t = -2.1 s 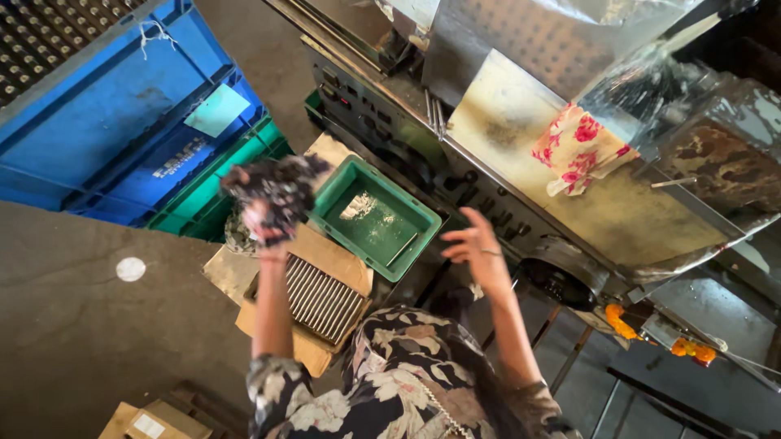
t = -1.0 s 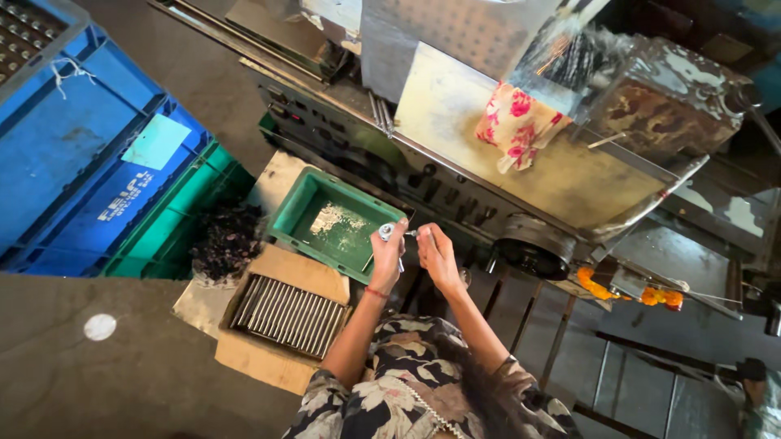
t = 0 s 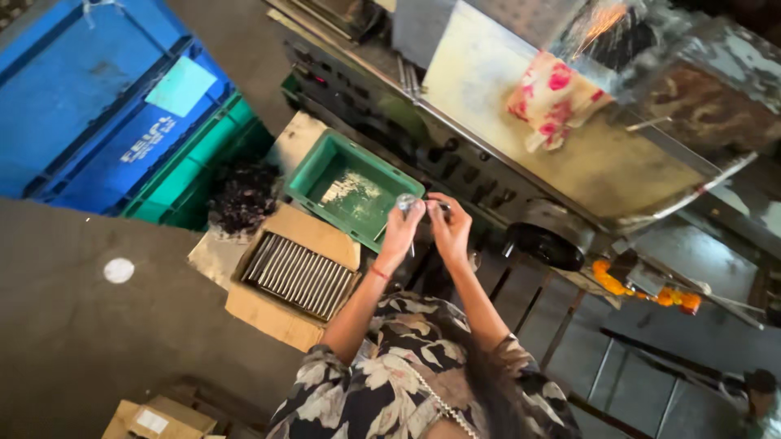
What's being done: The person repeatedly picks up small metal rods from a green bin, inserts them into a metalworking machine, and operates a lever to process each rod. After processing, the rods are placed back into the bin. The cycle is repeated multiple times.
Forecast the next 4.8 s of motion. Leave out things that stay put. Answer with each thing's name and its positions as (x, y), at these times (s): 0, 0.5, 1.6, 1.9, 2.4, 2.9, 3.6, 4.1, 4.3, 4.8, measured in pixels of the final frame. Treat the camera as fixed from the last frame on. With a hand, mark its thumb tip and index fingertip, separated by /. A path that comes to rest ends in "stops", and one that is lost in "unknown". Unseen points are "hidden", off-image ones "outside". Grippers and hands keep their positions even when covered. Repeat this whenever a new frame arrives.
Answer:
metal lathe dog clamp: (408, 202) (478, 213) (456, 253) (458, 252) (462, 243) (470, 204) (461, 237) (461, 223) (463, 229) (486, 220)
small steel rod: (410, 239) (393, 211) (352, 215) stops
small steel rod: hidden hidden hidden hidden (304, 249) (456, 215) (457, 237) (453, 226) (454, 232) (452, 255)
left hand: (419, 210)/(418, 217) (391, 215)/(390, 206) (300, 286)/(292, 286) (300, 276)/(276, 284) (325, 257)/(316, 259) (457, 219)/(464, 214) (470, 251)/(466, 235) (481, 233)/(474, 226) (485, 239)/(477, 231) (496, 229)/(492, 226)
right hand: (431, 206)/(430, 202) (503, 231)/(502, 227) (472, 268)/(474, 262) (473, 268)/(476, 261) (476, 259)/(478, 252) (495, 223)/(490, 215) (493, 237)/(480, 252) (482, 247)/(490, 242) (485, 251)/(491, 246) (490, 269)/(483, 272)

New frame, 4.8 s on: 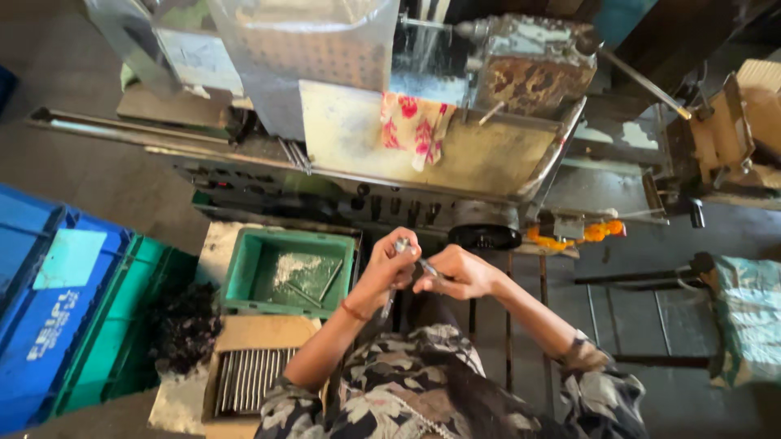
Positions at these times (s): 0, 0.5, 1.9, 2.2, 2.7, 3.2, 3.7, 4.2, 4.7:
metal lathe dog clamp: (403, 246) (426, 191) (394, 42) (398, 38) (397, 35) (397, 33) (401, 25) (405, 16) hidden
metal lathe dog clamp: hidden outside (393, 41) (391, 38) (390, 36) (390, 34) outside (348, 165) (310, 210)
small steel rod: (393, 289) (408, 234) (421, 55) (422, 41) (423, 37) (423, 35) (430, 25) (430, 25) hidden
small steel rod: (425, 23) (425, 23) (422, 49) (419, 37) (421, 34) (421, 33) (429, 2) (365, 186) (323, 232)
long metal tailstock lever: (646, 83) (646, 83) (636, 79) (635, 79) (632, 83) (633, 78) (638, 69) stops
small metal wrench: (491, 113) (491, 113) (491, 113) (491, 113) (491, 113) (491, 113) (491, 113) (491, 113) (499, 94)
left hand: (416, 249)/(411, 249) (444, 188)/(437, 191) (417, 30)/(403, 33) (418, 24)/(399, 29) (418, 20)/(398, 24) (417, 18)/(398, 21) outside/(413, 5) (360, 164)/(360, 177) (301, 209)/(316, 222)
right hand: (425, 286)/(423, 291) (453, 213)/(452, 235) (679, 98)/(676, 118) (679, 99)/(674, 120) (669, 113)/(665, 135) (669, 121)/(666, 143) (589, 224)/(586, 234) (595, 188)/(592, 198) (487, 97)/(499, 111)

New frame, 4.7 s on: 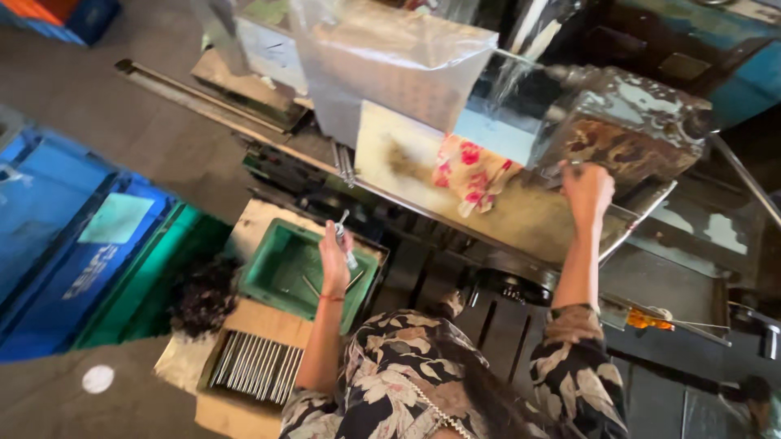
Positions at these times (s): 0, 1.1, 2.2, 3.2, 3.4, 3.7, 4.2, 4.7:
metal lathe dog clamp: (340, 228) (337, 281) (359, 288) (347, 271) (333, 282) (330, 300) (342, 259) (416, 285)
small steel rod: (348, 252) (326, 273) hidden (360, 289) (336, 280) (333, 298) (350, 271) (343, 287)
small metal wrench: (574, 168) (375, 287) (394, 293) (562, 191) stops
left hand: (333, 222)/(344, 238) (318, 258)/(319, 249) (341, 265)/(342, 268) (361, 260)/(360, 274) (348, 269)/(345, 291) (347, 285)/(332, 302) (353, 283)/(355, 288) (332, 306)/(331, 291)
right hand: (560, 159)/(570, 176) (382, 280)/(389, 282) (390, 288)/(397, 290) (378, 274)/(375, 287) (372, 277)/(369, 290) (362, 278)/(352, 285) (364, 264)/(365, 258) (440, 296)/(442, 292)

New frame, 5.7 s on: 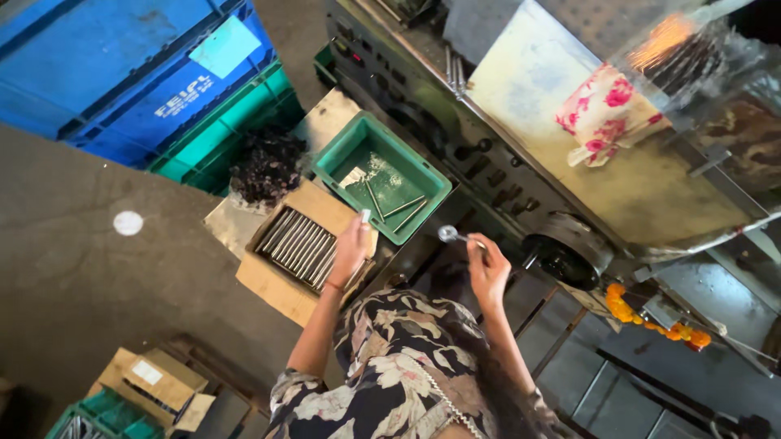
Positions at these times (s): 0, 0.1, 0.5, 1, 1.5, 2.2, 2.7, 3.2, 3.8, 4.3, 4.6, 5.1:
metal lathe dog clamp: hidden hidden hidden hidden hidden hidden hidden hidden outside (659, 9) (672, 4) (647, 26)
metal lathe dog clamp: (449, 233) (443, 222) (456, 211) (474, 218) (486, 215) (508, 219) (539, 208) (637, 163) (668, 28) (656, 23) (671, 12) (653, 31)
small steel rod: hidden hidden hidden hidden hidden hidden hidden hidden (688, 19) (664, 40) (676, 49) (650, 58)
small steel rod: (364, 223) (402, 222) (450, 213) (470, 220) (450, 253) (502, 224) (507, 244) (593, 187) (677, 59) (666, 63) (691, 50) (674, 61)
left hand: (367, 222)/(368, 213) (402, 225)/(403, 209) (463, 216)/(463, 199) (490, 225)/(485, 222) (500, 224)/(497, 223) (526, 233)/(520, 224) (556, 220)/(547, 215) (651, 178)/(649, 174) (708, 11)/(700, 7) (695, 18)/(681, 5) (703, 14)/(684, 4) (678, 20)/(672, 10)
right hand: (471, 245)/(472, 238) (468, 232)/(466, 226) (492, 228)/(484, 225) (497, 229)/(493, 229) (502, 237)/(515, 233) (525, 257)/(530, 248) (548, 254)/(540, 261) (626, 211)/(622, 224) outside outside outside outside

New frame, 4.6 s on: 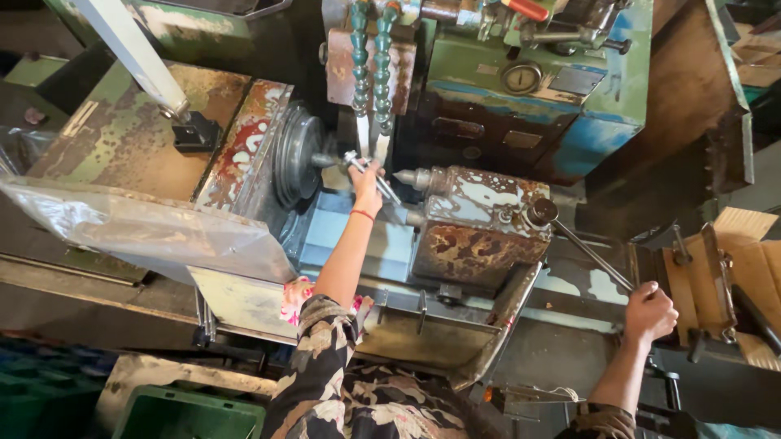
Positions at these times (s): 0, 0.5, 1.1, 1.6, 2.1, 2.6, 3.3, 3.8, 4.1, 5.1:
metal lathe dog clamp: (351, 160) (349, 178) (336, 171) (335, 171) (326, 150) (278, 308) (183, 431) outside outside outside
metal lathe dog clamp: (359, 162) (358, 177) (345, 167) (343, 166) (338, 169) (332, 174) hidden hidden hidden hidden
small steel rod: (379, 185) (369, 198) (363, 178) (361, 178) (356, 167) (279, 312) (186, 430) outside outside outside
small steel rod: (386, 187) (382, 196) (371, 171) (371, 170) (372, 172) (372, 172) hidden hidden hidden hidden
long metal tailstock lever: (594, 255) (595, 253) (592, 254) (588, 260) (585, 277) (585, 277) (585, 277) hidden hidden hidden
left hand: (377, 158)/(362, 155) (367, 166)/(359, 160) (363, 160)/(343, 158) (359, 157)/(341, 157) (349, 138)/(346, 144) (297, 301)/(301, 311) (198, 405)/(197, 432) outside outside outside
right hand: (654, 277)/(648, 288) (656, 276)/(650, 287) (652, 277)/(648, 289) (640, 292)/(636, 306) (601, 383)/(604, 387) (531, 404)/(524, 411) (216, 417)/(218, 425) outside outside outside/(224, 438)

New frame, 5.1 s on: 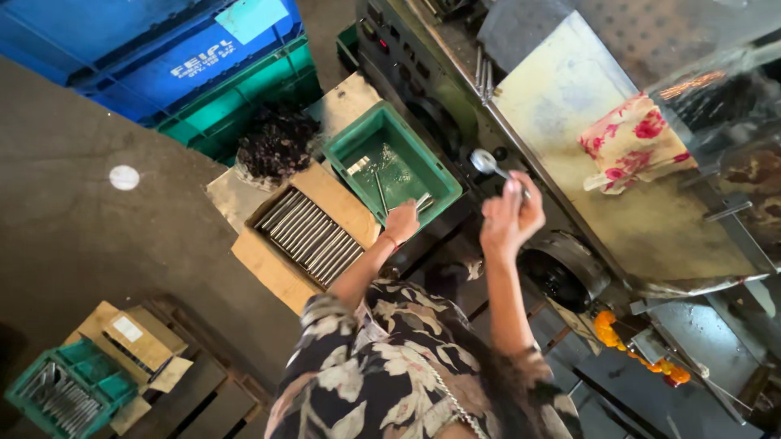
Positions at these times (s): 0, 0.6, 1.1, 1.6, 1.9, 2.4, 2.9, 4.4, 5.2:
metal lathe dog clamp: (484, 161) (502, 247) (486, 248) (484, 252) (485, 253) (482, 259) (469, 258) (470, 256) (462, 255)
small steel rod: (422, 201) (377, 206) stops
green plastic bin: (392, 166) (392, 166) (392, 166) (392, 166) (392, 166) (392, 166) (392, 166) (371, 184) (369, 186)
left hand: (422, 207)/(417, 201) (334, 236)/(329, 228) (388, 242)/(346, 210) (378, 260)/(359, 236) (384, 222)/(377, 213) (361, 222)/(355, 196) (354, 212)/(343, 194) (391, 252)/(391, 242) (337, 230)/(333, 231)
right hand: (512, 185)/(511, 178) (521, 266)/(523, 262) (504, 266)/(508, 260) (502, 270)/(506, 264) (503, 273)/(506, 267) (498, 279)/(501, 271) (484, 275)/(488, 268) (486, 273)/(488, 266) (477, 274)/(481, 266)

